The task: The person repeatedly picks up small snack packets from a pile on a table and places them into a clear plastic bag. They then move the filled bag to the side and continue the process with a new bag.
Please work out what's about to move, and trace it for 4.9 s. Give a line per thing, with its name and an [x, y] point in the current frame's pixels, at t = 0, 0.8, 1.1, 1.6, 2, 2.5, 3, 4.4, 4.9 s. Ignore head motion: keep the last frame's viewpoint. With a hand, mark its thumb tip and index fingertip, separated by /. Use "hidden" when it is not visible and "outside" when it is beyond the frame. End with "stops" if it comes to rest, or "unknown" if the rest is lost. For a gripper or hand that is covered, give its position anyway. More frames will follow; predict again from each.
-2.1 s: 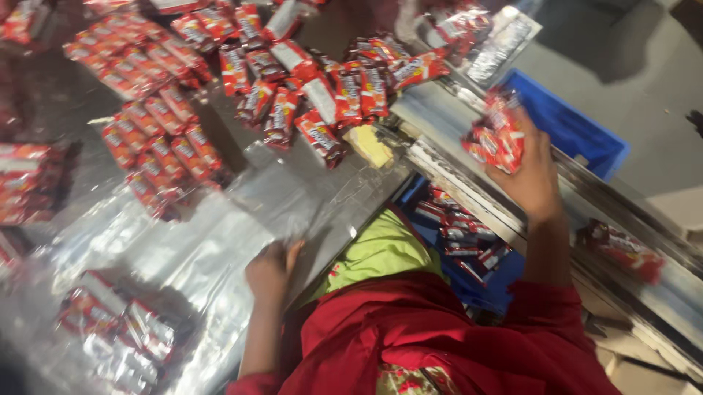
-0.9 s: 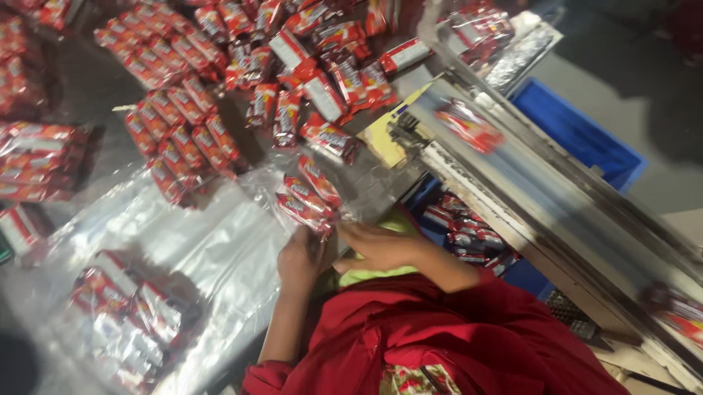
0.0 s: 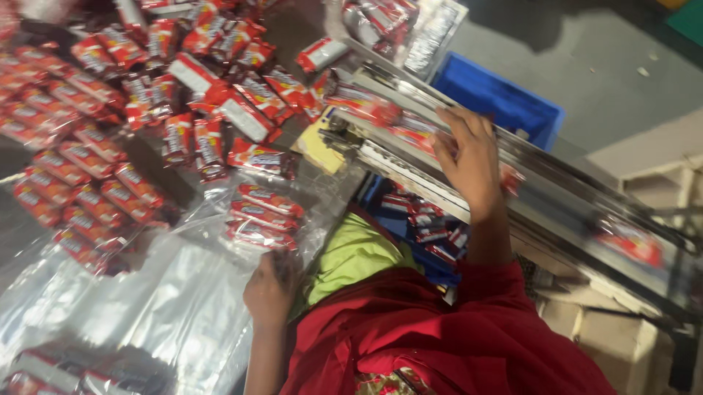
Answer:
clear plastic bag: [269, 214] [254, 222] [249, 223] [263, 225] [243, 231] [243, 228] [250, 222] stops
bunch of red snack packets: [265, 217] [264, 218] [262, 214] [253, 195] [231, 207] [230, 203] [234, 207] [222, 192] [220, 200]
bunch of red snack packets: [423, 134] [463, 159] [312, 276] [237, 237] [208, 250] [206, 247] [214, 246] [207, 237] [210, 241]
bunch of red snack packets: hidden hidden hidden hidden hidden [455, 140] [331, 279] [277, 220] [280, 218]
bunch of red snack packets: hidden hidden hidden hidden hidden hidden hidden [505, 169] [473, 177]
left hand: [286, 262]/[273, 257] [249, 260]/[253, 266] [245, 255]/[248, 260] [330, 271]/[325, 271] [277, 258]/[272, 253] [278, 254]/[273, 248] [263, 246]/[268, 250] [298, 256]/[270, 256] [289, 260]/[273, 255]
right hand: [432, 138]/[438, 108] [462, 191]/[469, 137] [330, 279]/[309, 248] [288, 275]/[268, 257] [398, 162]/[403, 117] [449, 157]/[468, 114] [363, 290]/[340, 250] [490, 183]/[506, 133] [475, 202]/[479, 161]

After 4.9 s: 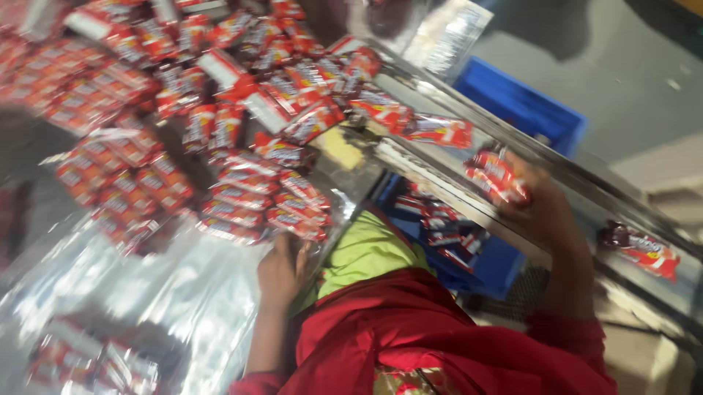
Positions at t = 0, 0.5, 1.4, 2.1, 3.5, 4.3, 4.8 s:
clear plastic bag: [269, 203] [256, 193] [151, 169] stops
clear plastic bag: hidden hidden hidden [266, 211] [270, 208] [291, 206] [255, 213]
bunch of red snack packets: [244, 184] [221, 169] hidden hidden hidden hidden hidden
bunch of red snack packets: [232, 223] [214, 209] hidden hidden hidden hidden hidden
bunch of red snack packets: [300, 206] [279, 175] hidden hidden hidden hidden hidden
bunch of red snack packets: [497, 176] [276, 218] hidden hidden hidden hidden hidden
bunch of red snack packets: hidden hidden hidden [498, 150] [568, 131] [420, 172] [264, 215]
left hand: [306, 247]/[291, 241] [306, 252]/[298, 249] [319, 266]/[319, 253] [290, 252]/[285, 249] [289, 236]/[285, 231] [315, 235]/[315, 224] [273, 251]/[267, 239]
right hand: [497, 201]/[504, 160] [302, 220]/[306, 193] [315, 221]/[301, 200] [481, 160]/[492, 135] [554, 162]/[598, 133] [421, 213]/[434, 144] [291, 247]/[275, 224]

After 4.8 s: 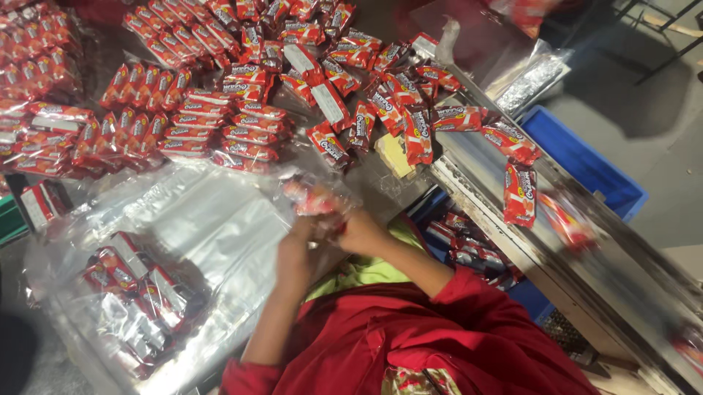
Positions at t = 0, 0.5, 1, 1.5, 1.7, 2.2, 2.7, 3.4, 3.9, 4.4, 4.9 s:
clear plastic bag: [308, 195] [328, 194] [338, 204] [336, 204] [333, 201] [320, 193] [318, 197] [317, 197] [318, 197] [322, 184] [321, 185]
bunch of red snack packets: [313, 200] [324, 192] [331, 197] [334, 198] [334, 193] [318, 172] [322, 178] [317, 177] [320, 180] [310, 157] [306, 158]
bunch of red snack packets: hidden hidden [508, 182] [522, 153] [424, 220] [312, 210] [287, 200] [284, 199] [286, 202] [282, 187] [284, 192]
bunch of red snack packets: hidden hidden hidden hidden hidden hidden hidden [562, 161] [362, 239] [347, 200] [349, 200]
left hand: [318, 234]/[316, 221] [340, 240]/[325, 227] [349, 242]/[331, 233] [349, 239]/[336, 232] [330, 225]/[329, 226] [338, 242]/[337, 237] [337, 229]/[338, 219] [326, 222]/[325, 218] [333, 225]/[337, 225] [350, 234]/[333, 223] [351, 233]/[335, 227]
right hand: [329, 236]/[321, 211] [350, 273]/[356, 233] [508, 197]/[526, 160] [491, 178]/[527, 133] [443, 231]/[429, 196] [347, 234]/[356, 198] [374, 264]/[363, 243] [523, 187]/[562, 143] [371, 252]/[369, 223] [379, 254]/[377, 239] [529, 201]/[558, 165]

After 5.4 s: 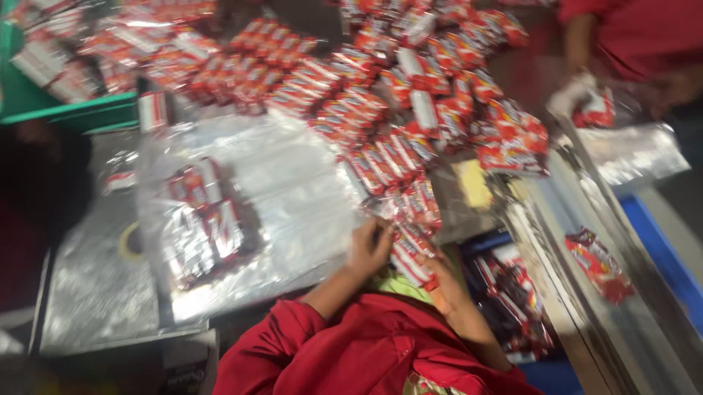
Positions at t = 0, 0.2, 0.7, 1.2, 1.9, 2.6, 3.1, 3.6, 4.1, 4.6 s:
clear plastic bag: [395, 187] [385, 180] [350, 111] [363, 62] stops
clear plastic bag: hidden hidden hidden hidden hidden [361, 174] [369, 182] [368, 174] [363, 189] [367, 186]
bunch of red snack packets: [393, 157] [367, 151] hidden hidden hidden hidden hidden hidden hidden hidden
bunch of red snack packets: [360, 176] [343, 177] hidden hidden hidden hidden hidden hidden hidden hidden
bunch of red snack packets: [415, 203] [408, 183] hidden hidden hidden hidden hidden hidden hidden hidden
bunch of red snack packets: [413, 255] [386, 211] hidden hidden hidden hidden hidden hidden hidden hidden
bunch of red snack packets: hidden hidden hidden hidden [586, 229] [678, 256] [472, 198] [438, 178] [408, 194] [379, 223]
left hand: [392, 231]/[391, 229] [394, 253]/[394, 242] [321, 272]/[321, 259] [321, 253]/[322, 228] [338, 227]/[327, 233] [342, 214]/[345, 211] [359, 223]/[366, 210] [363, 223]/[367, 214] [345, 216]/[336, 204] [358, 201]/[359, 196]
right hand: [422, 257]/[418, 238] [407, 236]/[424, 214] [341, 150]/[349, 116] [444, 181]/[462, 153] [590, 247]/[621, 227] [639, 269]/outside [462, 216]/[499, 190] [433, 199]/[466, 168] [403, 221]/[425, 181] [384, 253]/[392, 213]

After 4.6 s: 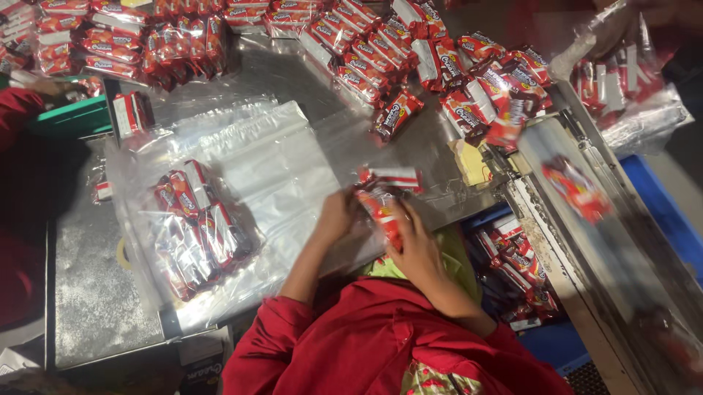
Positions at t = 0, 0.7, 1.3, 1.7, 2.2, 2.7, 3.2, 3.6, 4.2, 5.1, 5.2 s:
clear plastic bag: [368, 176] [368, 173] [368, 166] [365, 167] [399, 183] [370, 185] [382, 172] [386, 174] [390, 175] [380, 167] [382, 165]
bunch of red snack packets: [381, 214] [385, 181] [385, 169] [380, 171] [411, 157] [378, 161] [393, 151] [394, 151] [399, 154] [381, 139] [390, 139]
bunch of red snack packets: hidden hidden [556, 156] [533, 140] [391, 199] [349, 187] [354, 161] [356, 162] [361, 163] [348, 155] [353, 153]
bunch of red snack packets: hidden hidden hidden hidden hidden hidden hidden [633, 218] [586, 209] [398, 193] [402, 193]
left hand: [359, 192]/[360, 186] [353, 213]/[353, 211] [387, 224]/[376, 210] [382, 223]/[374, 209] [413, 246]/[410, 243] [403, 258]/[415, 248] [389, 214]/[389, 201] [392, 215]/[392, 201] [386, 198]/[385, 197] [393, 224]/[374, 204] [395, 227]/[374, 203]
right hand: [388, 244]/[394, 204] [395, 201]/[401, 179] [539, 176]/[576, 150] [523, 171]/[546, 124] [388, 217]/[396, 191] [366, 213]/[372, 188] [525, 199]/[551, 176] [588, 231]/[632, 204] [569, 257]/[621, 206] [439, 243]/[451, 228] [513, 212]/[536, 210]

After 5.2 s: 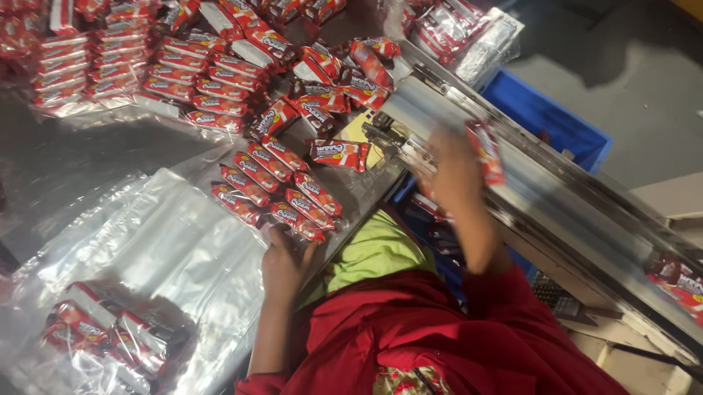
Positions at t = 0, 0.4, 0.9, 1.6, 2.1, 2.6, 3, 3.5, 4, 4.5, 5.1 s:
clear plastic bag: [275, 192] [271, 191] [282, 192] [253, 157] [186, 127] stops
clear plastic bag: hidden hidden hidden hidden hidden [249, 214] [266, 210] [266, 210] [275, 215] [261, 220] [285, 202]
bunch of red snack packets: hidden [485, 127] [361, 232] [263, 194] hidden hidden hidden hidden hidden hidden hidden
bunch of red snack packets: hidden hidden hidden hidden hidden [473, 150] [493, 146] [531, 136] [298, 223] [279, 227] [289, 198]
left hand: [318, 242]/[287, 231] [311, 245]/[285, 228] [299, 235]/[293, 229] [283, 278]/[281, 259] [288, 280]/[284, 267] [292, 245]/[283, 243] [286, 251]/[284, 244] [307, 247]/[305, 231] [305, 246]/[302, 236] [268, 276]/[257, 256] [308, 247]/[288, 235]
right hand: [409, 175]/[427, 163] [471, 146]/[492, 113] [387, 227]/[362, 203] [281, 192]/[287, 162] [273, 219]/[256, 210] [458, 163]/[468, 120] [479, 177]/[494, 130] [513, 165]/[558, 129] [316, 251]/[308, 197] [289, 248]/[286, 217] [346, 253]/[343, 233]

